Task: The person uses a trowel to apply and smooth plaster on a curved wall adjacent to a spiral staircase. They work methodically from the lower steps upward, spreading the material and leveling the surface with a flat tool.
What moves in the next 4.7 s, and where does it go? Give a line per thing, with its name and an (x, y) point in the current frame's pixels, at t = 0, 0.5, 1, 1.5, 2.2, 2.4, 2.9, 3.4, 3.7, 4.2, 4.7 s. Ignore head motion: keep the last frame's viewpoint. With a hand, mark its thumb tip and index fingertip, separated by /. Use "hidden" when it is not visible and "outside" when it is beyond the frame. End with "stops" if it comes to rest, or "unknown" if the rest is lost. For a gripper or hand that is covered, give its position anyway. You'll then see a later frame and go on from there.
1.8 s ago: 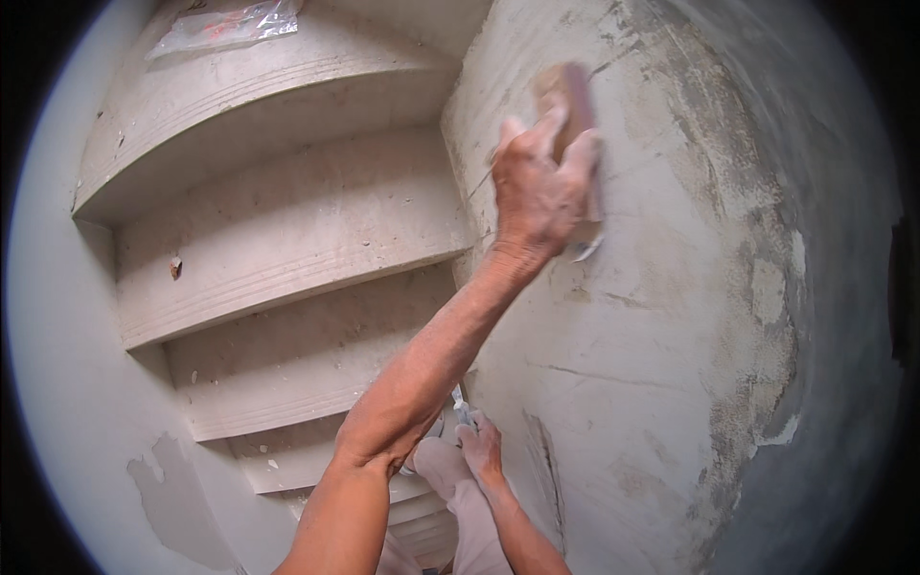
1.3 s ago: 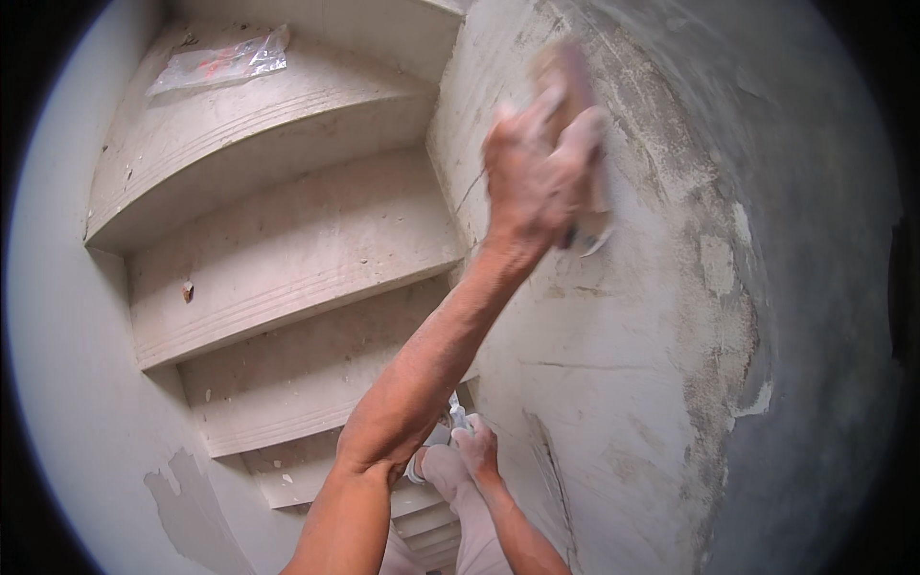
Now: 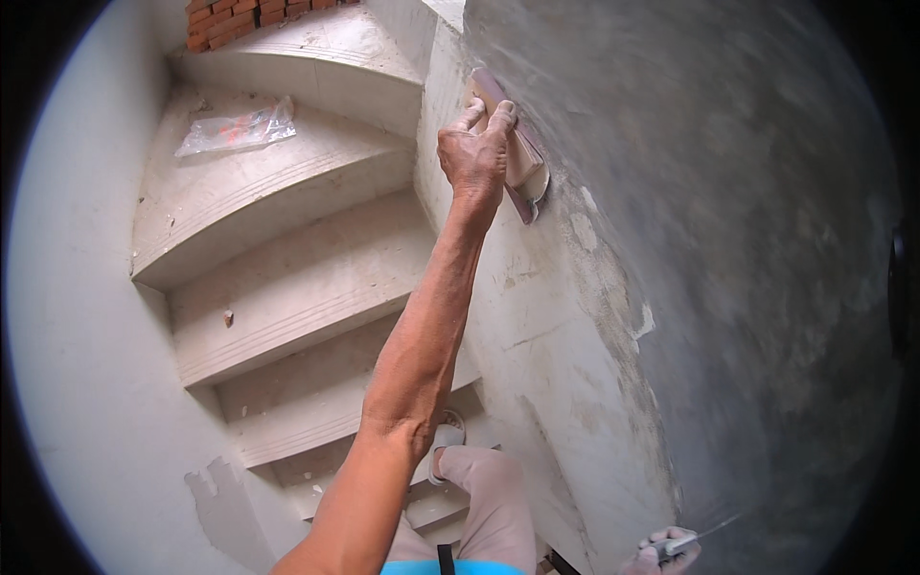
wooden sanding float with reddish sandpaper: (509, 144) (481, 106) (466, 88) (484, 83) (464, 170) (478, 198) (475, 212) (493, 213) (492, 207) (469, 182) (461, 174)
left hand: (516, 106)/(484, 106) (482, 69)/(464, 73) (465, 56)/(444, 58) (485, 49)/(463, 50) (463, 144)/(443, 145) (475, 162)/(454, 162) (471, 186)/(452, 185) (494, 185)/(470, 185) (495, 187)/(472, 182) (468, 155)/(453, 153) (460, 159)/(449, 157)
right hand: (665, 536)/(673, 539) (676, 556)/(691, 534) (684, 561)/(695, 538) (687, 567)/(696, 541) (693, 559)/(692, 539) (696, 560)/(695, 539) (700, 556)/(700, 536) (698, 555)/(701, 536) (696, 557)/(701, 537) (703, 551)/(707, 533) (709, 544)/(712, 526)

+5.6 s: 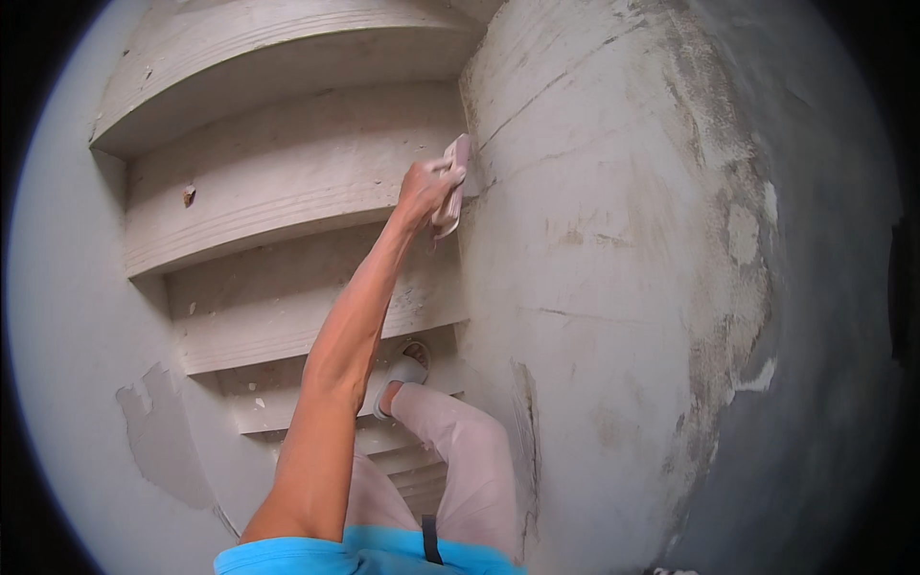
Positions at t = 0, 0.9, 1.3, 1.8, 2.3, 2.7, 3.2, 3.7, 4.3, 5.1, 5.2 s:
wooden sanding float with reddish sandpaper: (450, 187) (556, 279) (374, 342) (251, 432) (325, 393) (353, 380) (340, 194) (391, 157) (460, 136) (473, 104) (476, 94)
putty knife with green-gray handle: hidden outside outside outside (704, 542) (674, 545) (683, 541) outside outside outside outside
left hand: (460, 172)/(453, 167) (573, 277)/(538, 250) (384, 343)/(379, 334) (245, 425)/(251, 429) (300, 380)/(312, 368) (308, 378)/(336, 337) (319, 183)/(335, 182) (397, 142)/(395, 153) (465, 109)/(455, 123) (481, 86)/(478, 88) (486, 81)/(482, 83)
right hand: outside/(687, 567) outside/(696, 562) outside/(709, 557) outside/(711, 549) (664, 564)/(698, 539) (647, 574)/(682, 541) (652, 572)/(688, 536) outside/(688, 566) outside/(674, 557) (664, 574)/(698, 558) (665, 573)/(698, 558)

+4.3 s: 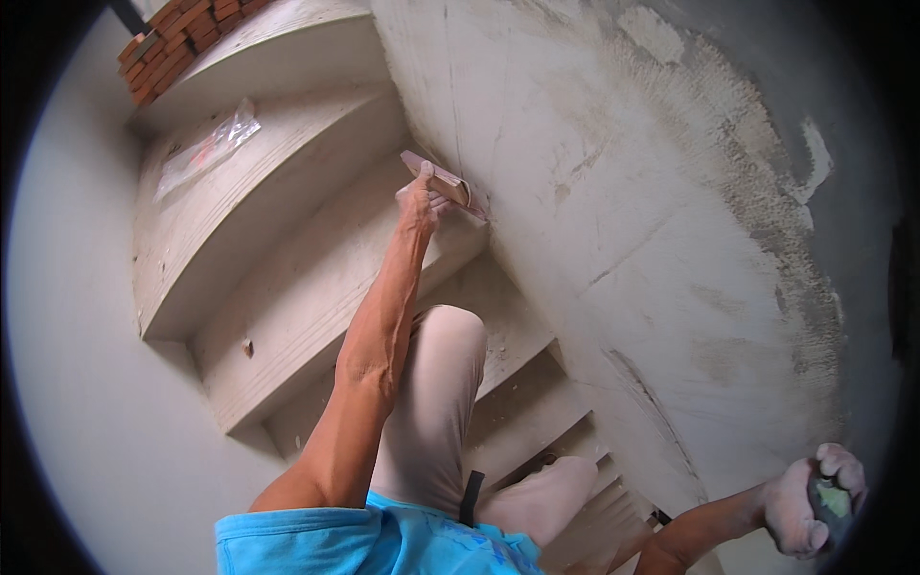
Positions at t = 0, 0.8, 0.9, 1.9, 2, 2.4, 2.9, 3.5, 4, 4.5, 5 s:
wooden sanding float with reddish sandpaper: (443, 184) (435, 151) (431, 141) (430, 123) (432, 143) (427, 103) (420, 111) (422, 95) (417, 79) (410, 93) (413, 105)
left hand: (428, 160)/(433, 176) (428, 132)/(431, 136) (428, 126)/(430, 129) (421, 108)/(423, 106) (424, 120)/(428, 123) (421, 88)/(414, 86) (415, 89)/(407, 91) (427, 79)/(407, 71) (417, 71)/(402, 65) (408, 83)/(401, 75) (411, 88)/(407, 82)

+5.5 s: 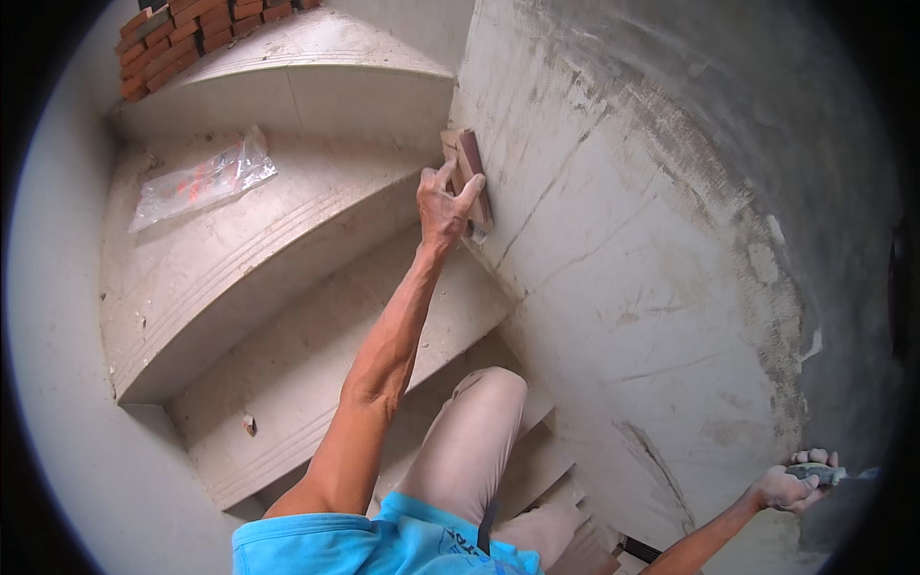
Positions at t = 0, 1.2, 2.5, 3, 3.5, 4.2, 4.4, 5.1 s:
wooden sanding float with reddish sandpaper: (467, 181) (463, 183) (459, 181) (476, 163) (492, 154) (500, 55) (497, 100) (460, 16)
left hand: (483, 181)/(453, 160) (478, 174)/(454, 152) (467, 171)/(449, 151) (478, 147)/(461, 133) (506, 139)/(470, 124) (516, 42)/(476, 26) (513, 74)/(476, 60) outside/(460, 12)

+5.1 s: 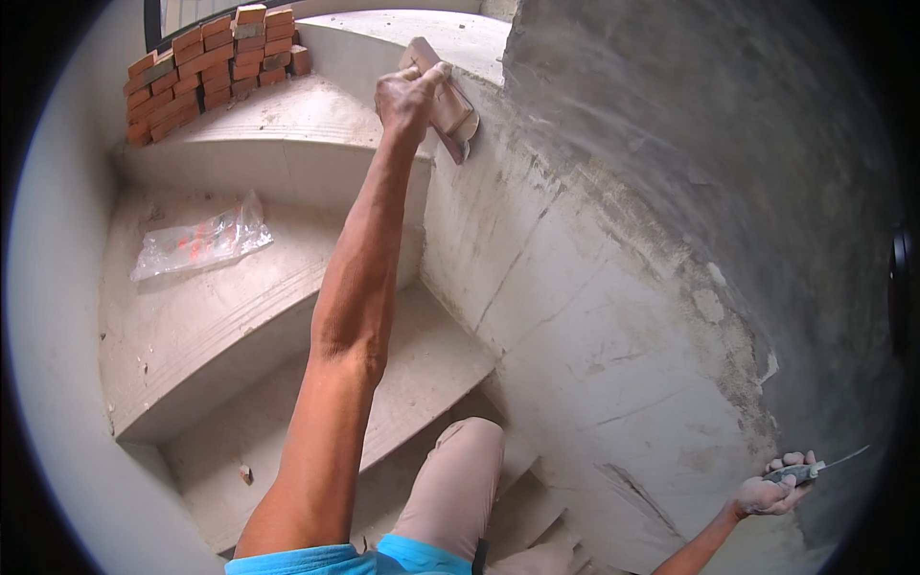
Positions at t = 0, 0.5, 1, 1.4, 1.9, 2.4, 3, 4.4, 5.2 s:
wooden sanding float with reddish sandpaper: (441, 99) (446, 111) (454, 131) (404, 113) (428, 123) (458, 123) (464, 126) (475, 140) (437, 115)
left hand: (451, 75)/(442, 95) (446, 82)/(442, 99) (449, 93)/(443, 108) (407, 83)/(398, 101) (445, 101)/(417, 90) (477, 121)/(448, 97) (489, 118)/(455, 101) (492, 128)/(460, 113) (441, 86)/(440, 105)

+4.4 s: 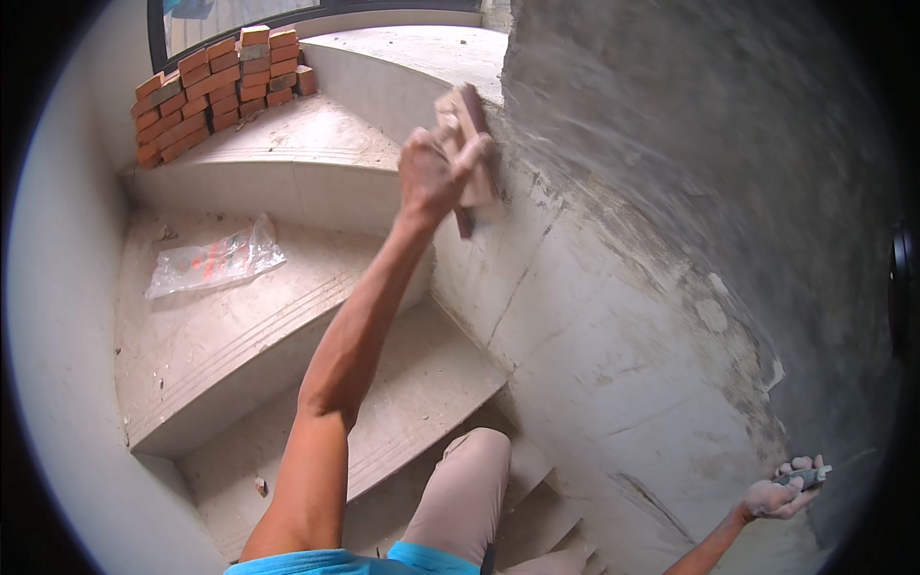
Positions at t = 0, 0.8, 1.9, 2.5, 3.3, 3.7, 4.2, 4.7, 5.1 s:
wooden sanding float with reddish sandpaper: (469, 155) (431, 131) (455, 155) (446, 155) (422, 148) (429, 145) (428, 149) (416, 191) (423, 184)
left hand: (485, 143)/(453, 129) (433, 102)/(433, 121) (452, 121)/(446, 143) (456, 130)/(427, 124) (447, 129)/(412, 121) (450, 133)/(413, 111) (447, 136)/(416, 114) (436, 186)/(414, 152) (441, 181)/(416, 144)

